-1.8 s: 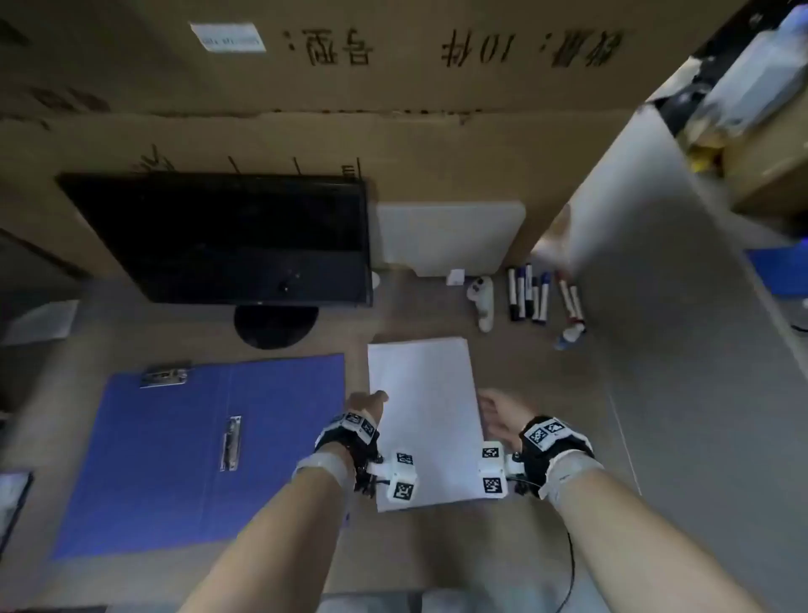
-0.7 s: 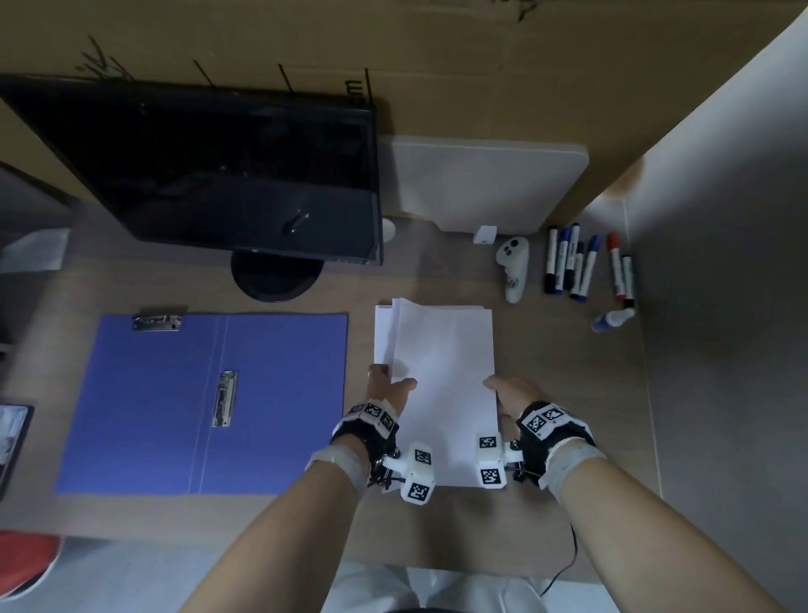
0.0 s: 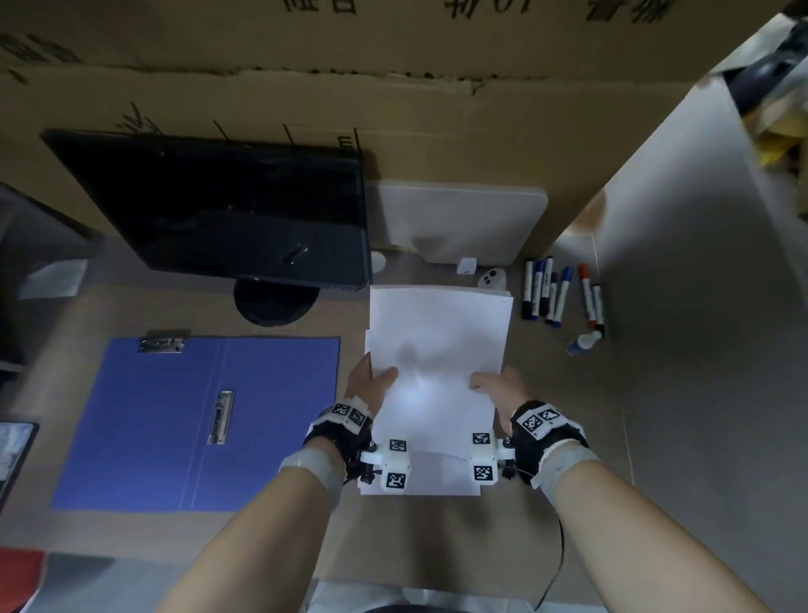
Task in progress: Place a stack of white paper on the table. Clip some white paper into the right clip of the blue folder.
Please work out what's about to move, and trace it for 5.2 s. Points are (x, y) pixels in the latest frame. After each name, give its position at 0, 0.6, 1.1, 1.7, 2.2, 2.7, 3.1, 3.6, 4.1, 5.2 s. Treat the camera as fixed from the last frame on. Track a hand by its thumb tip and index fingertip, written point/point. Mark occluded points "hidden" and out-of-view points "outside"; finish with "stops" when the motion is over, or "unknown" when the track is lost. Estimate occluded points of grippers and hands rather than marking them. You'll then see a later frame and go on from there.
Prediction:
white paper stack: (434, 377) (416, 351) (400, 358) (300, 435) (297, 436) (291, 439) (288, 438) (287, 438) (286, 439) (271, 435)
left hand: (404, 370)/(399, 355) (380, 364)/(372, 349) (372, 367)/(364, 362) (257, 435)/(255, 443) (193, 455)/(200, 453) (206, 445)/(200, 442) (217, 442)/(198, 448) (213, 443)/(204, 448) (207, 409)/(202, 433) (210, 437)/(206, 452)
right hand: (468, 386)/(476, 380) (442, 365)/(451, 357) (420, 361)/(431, 356) (320, 423)/(342, 417) (315, 431)/(339, 429) (309, 438)/(327, 437) (308, 438)/(324, 435) (305, 435)/(327, 433) (307, 438)/(321, 433) (288, 434)/(317, 423)

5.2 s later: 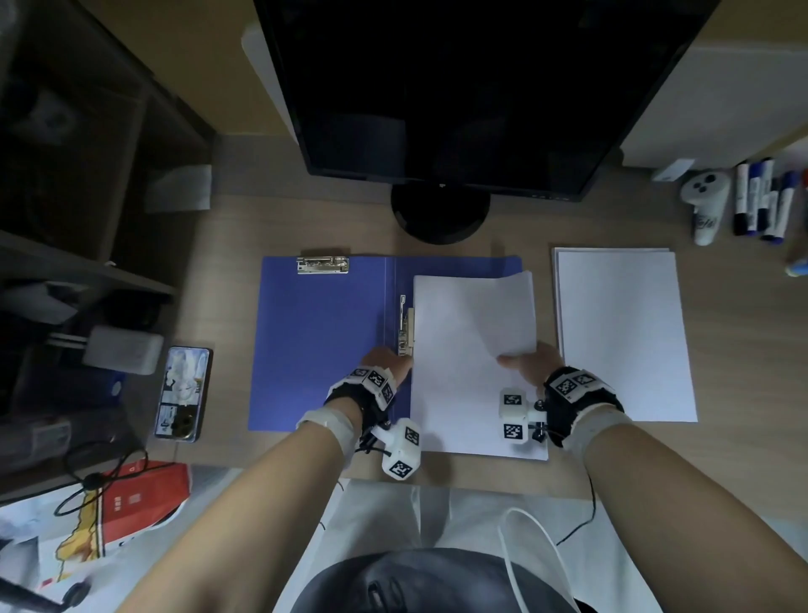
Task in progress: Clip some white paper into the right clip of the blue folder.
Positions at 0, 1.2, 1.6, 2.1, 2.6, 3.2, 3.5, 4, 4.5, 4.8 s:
white paper stack: (476, 361) (471, 359) (470, 363) (508, 273) (517, 286) (508, 272) (491, 318) (485, 355) (463, 360) (462, 357)
left hand: (414, 363)/(409, 379) (406, 370)/(397, 386) (425, 372)/(406, 382) (443, 317)/(420, 299) (454, 307)/(454, 302) (455, 293)/(453, 285) (439, 310)/(414, 296) (425, 363)/(416, 365) (404, 359)/(393, 373) (404, 357)/(397, 374)
right hand: (498, 361)/(515, 349) (492, 345)/(501, 343) (492, 342)/(506, 343) (541, 302)/(545, 287) (543, 301)/(552, 294) (526, 293)/(534, 290) (511, 324)/(517, 316) (512, 360)/(512, 352) (486, 366)/(489, 361) (485, 362)/(487, 358)

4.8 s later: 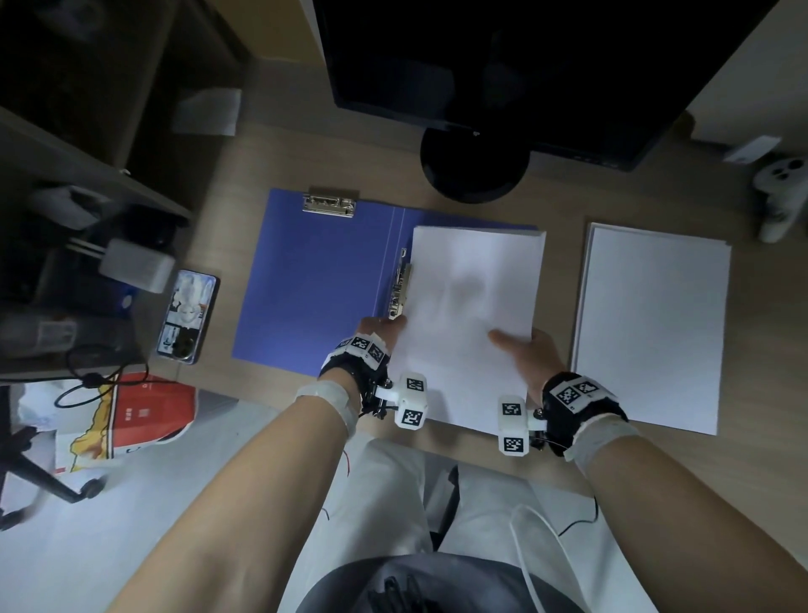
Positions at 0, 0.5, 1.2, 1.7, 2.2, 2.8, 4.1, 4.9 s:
white paper stack: (467, 324) (462, 318) (457, 317) (455, 317) (453, 311) (451, 301) stops
left hand: (407, 315)/(397, 331) (397, 311)/(386, 334) (395, 325)/(387, 329) (389, 322)/(383, 321) (389, 314)/(379, 312) (388, 318)/(377, 315) (363, 278)/(364, 263) (376, 264)/(388, 261)
right hand: (490, 332)/(494, 329) (481, 324)/(487, 319) (504, 324)/(506, 326) (518, 342)/(508, 343) (505, 331)/(507, 326) (510, 318)/(508, 305) (485, 281)/(524, 275) (490, 274)/(531, 266)

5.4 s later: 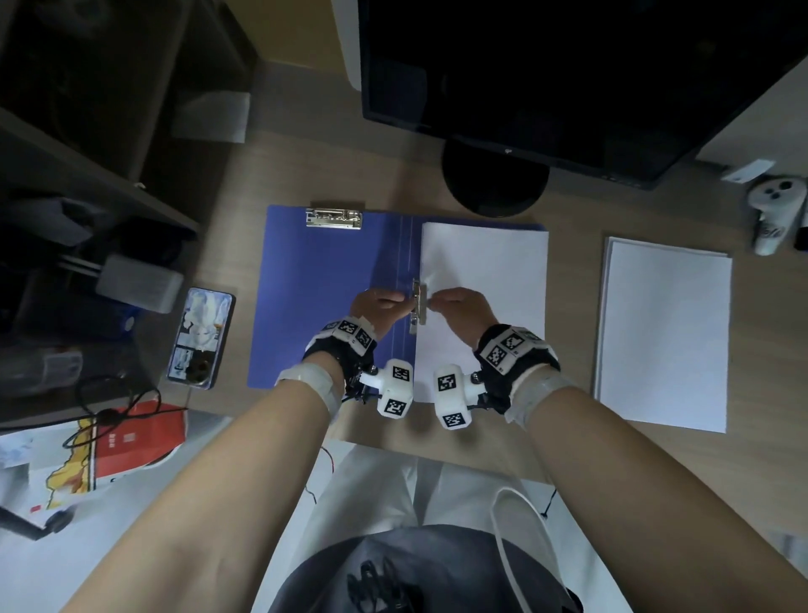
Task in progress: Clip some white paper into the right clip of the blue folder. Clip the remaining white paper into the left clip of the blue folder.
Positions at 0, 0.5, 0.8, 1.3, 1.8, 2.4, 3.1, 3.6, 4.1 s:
white paper stack: (482, 313) (482, 313) (482, 313) (482, 313) (482, 313) (482, 313) (543, 327) stops
blue folder with metal clips: (400, 303) (400, 303) (400, 303) (400, 303) (400, 303) (400, 303) (461, 310) (466, 315) (466, 315)
left hand: (415, 302)/(404, 302) (415, 298)/(405, 306) (409, 307)/(402, 308) (371, 313)/(379, 300) (382, 315)/(379, 301) (365, 302)/(346, 267) (454, 337)/(410, 271) (637, 328)/(601, 315) (651, 345)/(595, 317)
right hand: (428, 303)/(428, 302) (407, 313)/(417, 311) (412, 315)/(415, 317) (405, 315)/(412, 318) (403, 326)/(429, 322) (440, 305)/(449, 292) (553, 332)/(560, 304) (730, 350)/(739, 371) (731, 345)/(740, 366)

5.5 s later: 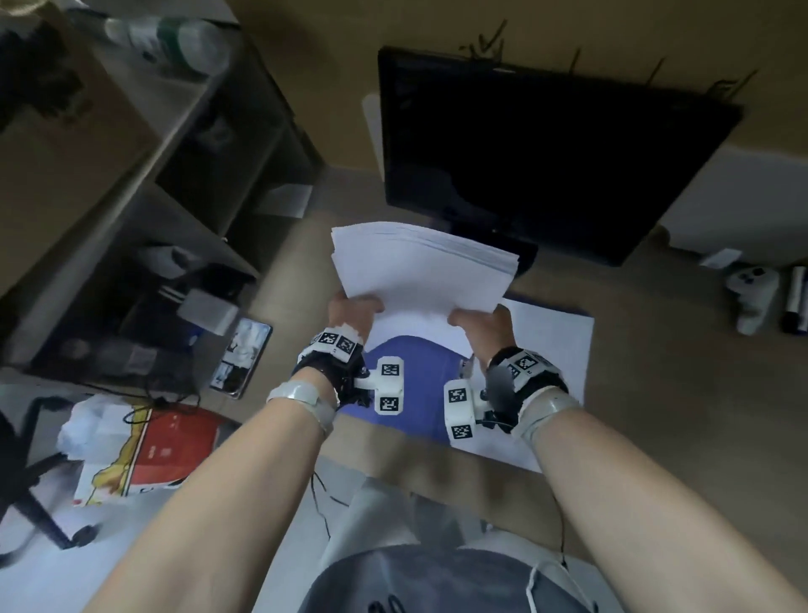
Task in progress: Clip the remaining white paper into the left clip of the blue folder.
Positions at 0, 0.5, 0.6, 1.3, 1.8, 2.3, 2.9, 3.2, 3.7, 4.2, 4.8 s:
white paper stack: (420, 282) (405, 300) (399, 287) (395, 278) (389, 315) (392, 368) (385, 356) (391, 357) (387, 356) stops
left hand: (379, 303)/(365, 295) (354, 317)/(348, 308) (356, 303)/(347, 293) (353, 303)/(352, 290) (350, 311)/(349, 312) (363, 361)/(345, 372) (360, 341)/(340, 355) (352, 339)/(338, 355) (351, 333)/(336, 353) stops
right hand: (457, 324)/(468, 322) (417, 326)/(427, 318) (412, 313)/(418, 307) (395, 310)/(397, 310) (389, 329)/(406, 338) (400, 371)/(413, 385) (405, 292)/(415, 273) (378, 298)/(396, 269) (383, 293)/(392, 274) (381, 301)/(390, 273) (385, 304)/(391, 268)

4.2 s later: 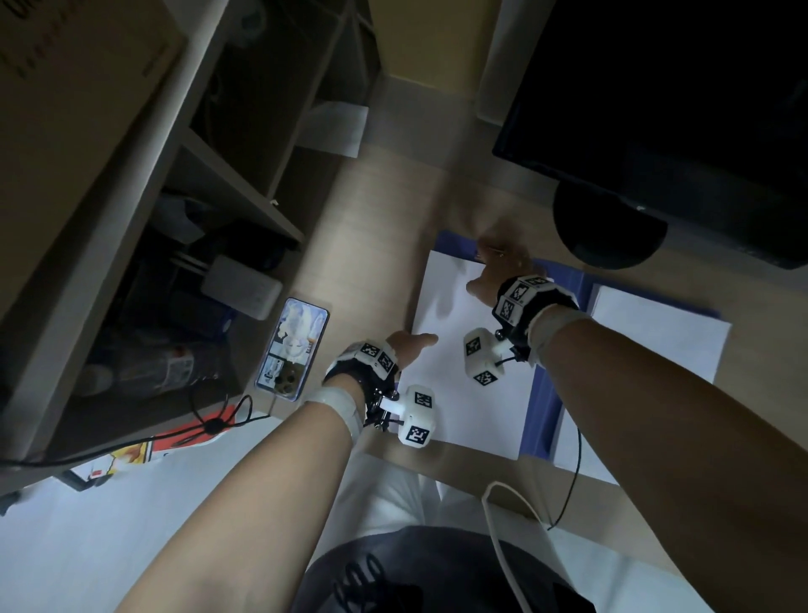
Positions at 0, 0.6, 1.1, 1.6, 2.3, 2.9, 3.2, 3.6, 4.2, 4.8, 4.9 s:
white paper stack: (473, 351) (473, 350) (471, 351) (473, 351) (469, 352) (469, 351) (471, 356) (482, 343) (489, 337) stops
left hand: (437, 335)/(423, 357) (444, 332)/(418, 349) (439, 330)/(421, 339) (436, 334)/(417, 342) (431, 336)/(417, 327) (434, 333)/(417, 322) (431, 334)/(406, 325) (446, 323)/(422, 315) (443, 303)/(435, 296) (469, 317)/(467, 305) (469, 314)/(461, 301)
right hand: (474, 288)/(481, 249) (478, 292)/(485, 244) (495, 274)/(518, 246) (537, 314)/(569, 307) (520, 322)/(536, 337) (518, 339)/(522, 349) (524, 339)/(525, 342) (544, 325)/(537, 331) (556, 318)/(548, 322) (557, 289)/(564, 280) (556, 276)/(558, 273)

